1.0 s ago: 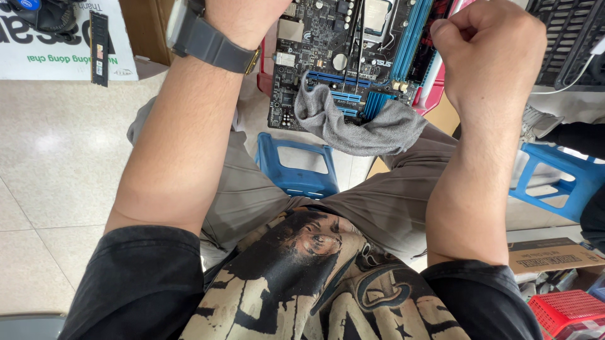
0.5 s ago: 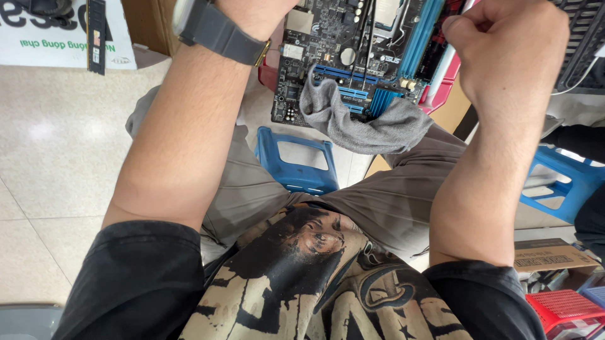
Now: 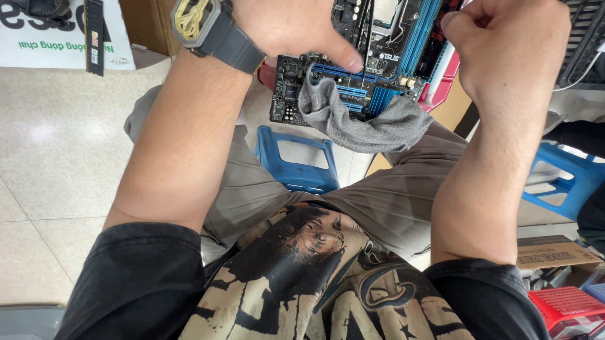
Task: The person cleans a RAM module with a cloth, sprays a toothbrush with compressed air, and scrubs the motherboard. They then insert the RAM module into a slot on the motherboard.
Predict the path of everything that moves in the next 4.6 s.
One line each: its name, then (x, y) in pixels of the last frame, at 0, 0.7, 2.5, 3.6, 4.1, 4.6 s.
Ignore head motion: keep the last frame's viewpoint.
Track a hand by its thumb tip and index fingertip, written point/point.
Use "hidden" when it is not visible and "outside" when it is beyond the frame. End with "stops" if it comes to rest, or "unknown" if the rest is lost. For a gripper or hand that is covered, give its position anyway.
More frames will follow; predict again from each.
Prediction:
red and black RAM module: (436, 40) (436, 40) (436, 40) (449, 34) (417, 13) outside
left hand: (360, 69)/(322, 20) (343, 67)/(310, 44) (343, 69)/(310, 51) (375, 84)/(372, 5) (350, 41)/(361, 12) outside/(54, 0)
right hand: (457, 26)/(471, 52) (453, 12)/(486, 39) (431, 67)/(435, 74) outside/(508, 25) (438, 3)/(439, 15) outside

